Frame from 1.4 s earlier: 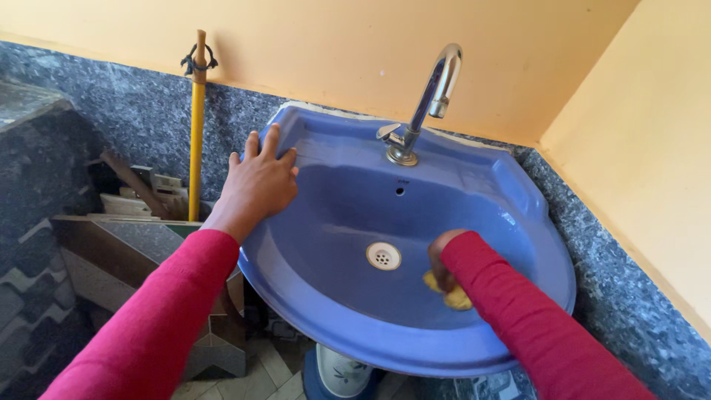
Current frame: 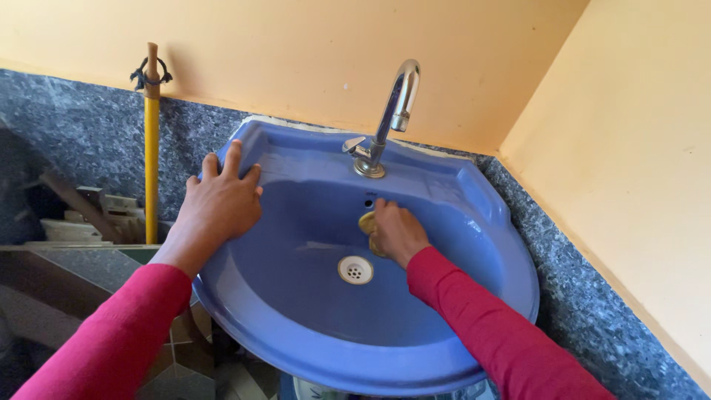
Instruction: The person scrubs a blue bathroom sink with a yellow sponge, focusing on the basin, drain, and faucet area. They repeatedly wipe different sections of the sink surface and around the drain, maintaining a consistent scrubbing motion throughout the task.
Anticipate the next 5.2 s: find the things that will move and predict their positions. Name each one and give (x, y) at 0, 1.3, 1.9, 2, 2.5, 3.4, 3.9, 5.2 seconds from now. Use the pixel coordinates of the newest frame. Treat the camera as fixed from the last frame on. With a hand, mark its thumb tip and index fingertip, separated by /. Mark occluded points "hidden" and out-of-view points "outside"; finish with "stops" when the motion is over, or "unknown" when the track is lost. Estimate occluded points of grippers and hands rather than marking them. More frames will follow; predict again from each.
yellow sponge: (372, 231) (348, 236) (316, 261) (289, 288) (300, 268) (391, 310) (435, 302) (400, 212)
left hand: (259, 191)/(257, 166) (261, 191)/(257, 167) (250, 190)/(251, 146) (248, 189)/(246, 144) (249, 188)/(246, 149) (247, 188)/(246, 149) (249, 185)/(248, 146) (247, 191)/(243, 150)
right hand: (378, 234)/(381, 212) (347, 224)/(347, 207) (311, 278)/(314, 246) (289, 298)/(288, 260) (294, 279)/(295, 249) (375, 314)/(367, 282) (435, 314)/(423, 291) (409, 226)/(406, 203)

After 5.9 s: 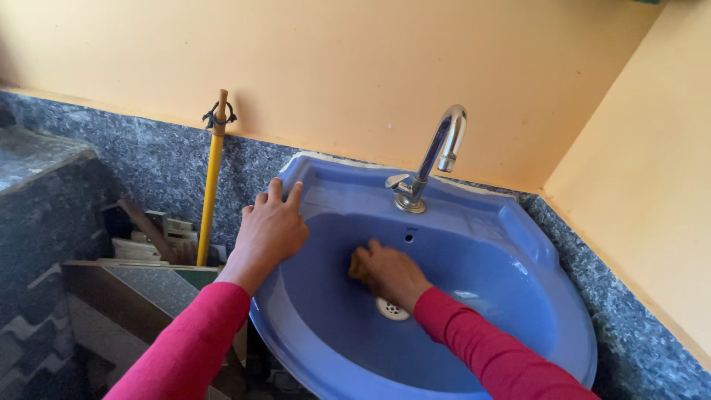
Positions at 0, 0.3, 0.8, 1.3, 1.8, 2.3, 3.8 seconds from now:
yellow sponge: (359, 267) (327, 312) (325, 283) (328, 239) (335, 306) (371, 342) (462, 317)
right hand: (364, 273)/(362, 262) (324, 313)/(323, 288) (327, 289)/(331, 263) (327, 257)/(332, 227) (327, 294)/(330, 269) (358, 337)/(362, 315) (460, 316)/(458, 304)

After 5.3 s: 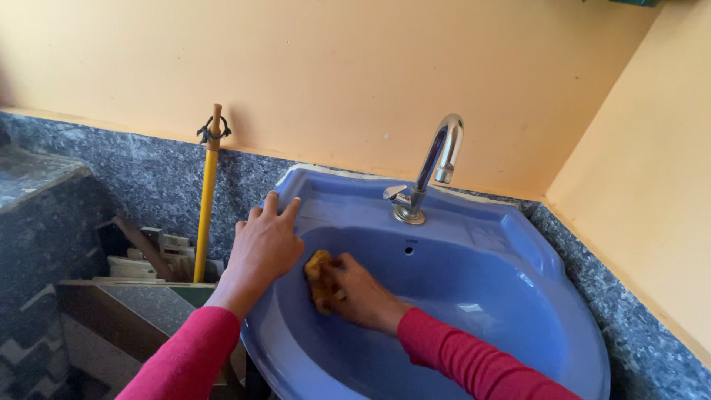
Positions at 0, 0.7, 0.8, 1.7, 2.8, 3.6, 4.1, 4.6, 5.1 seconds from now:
yellow sponge: (321, 279) (348, 232) (321, 251) (344, 354) (458, 363) (455, 251) (471, 223) (449, 227) (434, 217)
left hand: (292, 240)/(293, 198) (285, 231)/(295, 199) (284, 228)/(296, 199) (289, 230)/(298, 201) (290, 242)/(296, 200) (294, 240)/(299, 198) (302, 232)/(313, 218) (324, 215)/(319, 211) (323, 215)/(322, 209)
right hand: (324, 299)/(320, 267) (342, 261)/(357, 223) (327, 282)/(324, 234) (334, 351)/(342, 332) (450, 370)/(448, 346) (452, 258)/(472, 235) (466, 229)/(483, 221) (445, 232)/(459, 227) (434, 226)/(441, 211)

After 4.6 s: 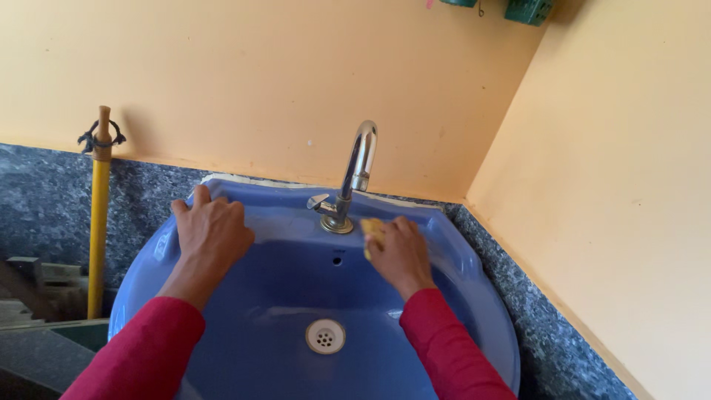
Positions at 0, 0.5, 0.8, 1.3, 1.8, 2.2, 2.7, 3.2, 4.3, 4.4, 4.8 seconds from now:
yellow sponge: (373, 233) (358, 224) (394, 223) (398, 221) (380, 229) (369, 231) (352, 236) (328, 232) (330, 239) (330, 238) (277, 214)
left hand: (237, 231)/(232, 226) (236, 230)/(235, 223) (237, 231)/(237, 221) (240, 231)/(242, 209) (240, 231)/(240, 211) (241, 229)/(244, 200) (265, 220)/(256, 195) (270, 224)/(258, 199) (296, 231)/(286, 217) (310, 244)/(305, 219) (290, 227)/(273, 218)
right hand: (370, 239)/(384, 232) (358, 234)/(366, 218) (382, 229)/(394, 218) (388, 230)/(396, 221) (389, 242)/(385, 225) (388, 235)/(377, 226) (356, 242)/(364, 235) (334, 234)/(338, 228) (379, 229)/(386, 223) (388, 230)/(394, 226) (383, 235)/(387, 234)

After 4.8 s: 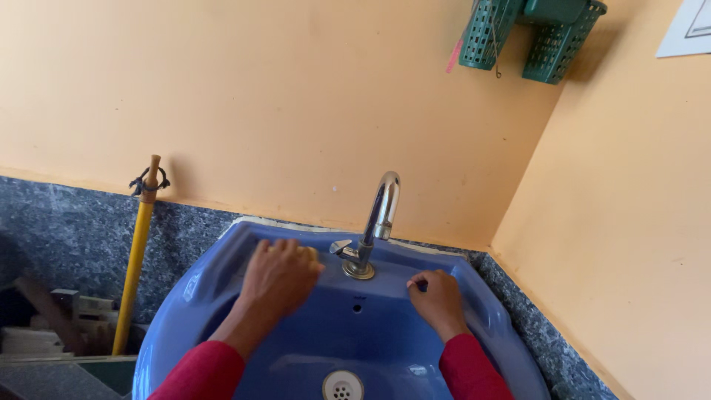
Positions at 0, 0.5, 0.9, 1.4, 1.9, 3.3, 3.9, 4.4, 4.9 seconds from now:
yellow sponge: (308, 254) (304, 246) (315, 234) (307, 230) (297, 230) (237, 241) (205, 318) (225, 286) (217, 295)
left hand: (319, 268)/(303, 258) (300, 254)/(292, 233) (321, 249)/(320, 241) (317, 249)/(314, 243) (316, 256)/(306, 247) (232, 270)/(241, 234) (212, 342)/(211, 301) (238, 301)/(242, 268) (235, 305)/(238, 274)
right hand: (410, 282)/(414, 282) (411, 282)/(413, 281) (410, 283)/(414, 281) (409, 284)/(414, 281) (410, 283)/(414, 281) (408, 301)/(412, 288) (405, 377)/(404, 368) (392, 376)/(394, 350) (374, 364)/(387, 320)

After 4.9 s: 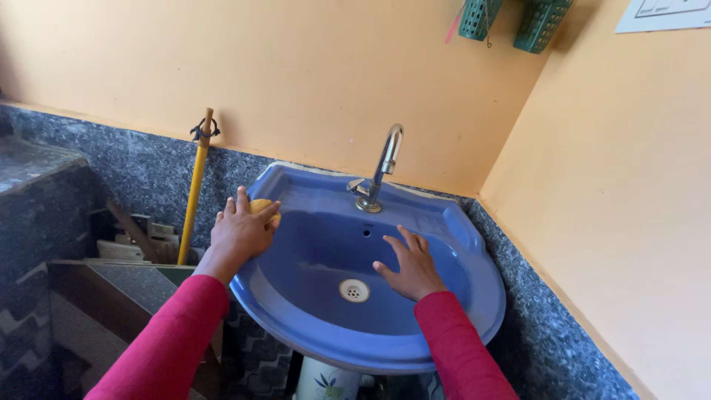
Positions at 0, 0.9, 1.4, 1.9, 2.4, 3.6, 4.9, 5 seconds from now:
yellow sponge: (264, 212) (270, 198) (270, 222) (259, 261) (266, 274) (379, 325) (416, 339) (439, 327)
left hand: (278, 219)/(278, 199) (278, 208)/(258, 188) (266, 238)/(258, 212) (276, 281)/(246, 276) (290, 302)/(250, 259) (233, 241)/(239, 219) (281, 262)/(272, 216) (282, 263)/(274, 218)
right hand: (376, 265)/(387, 237) (386, 270)/(391, 256) (390, 280)/(393, 274) (399, 282)/(404, 280) (404, 284)/(406, 283) (382, 332)/(379, 309) (429, 346)/(414, 332) (452, 326)/(436, 323)

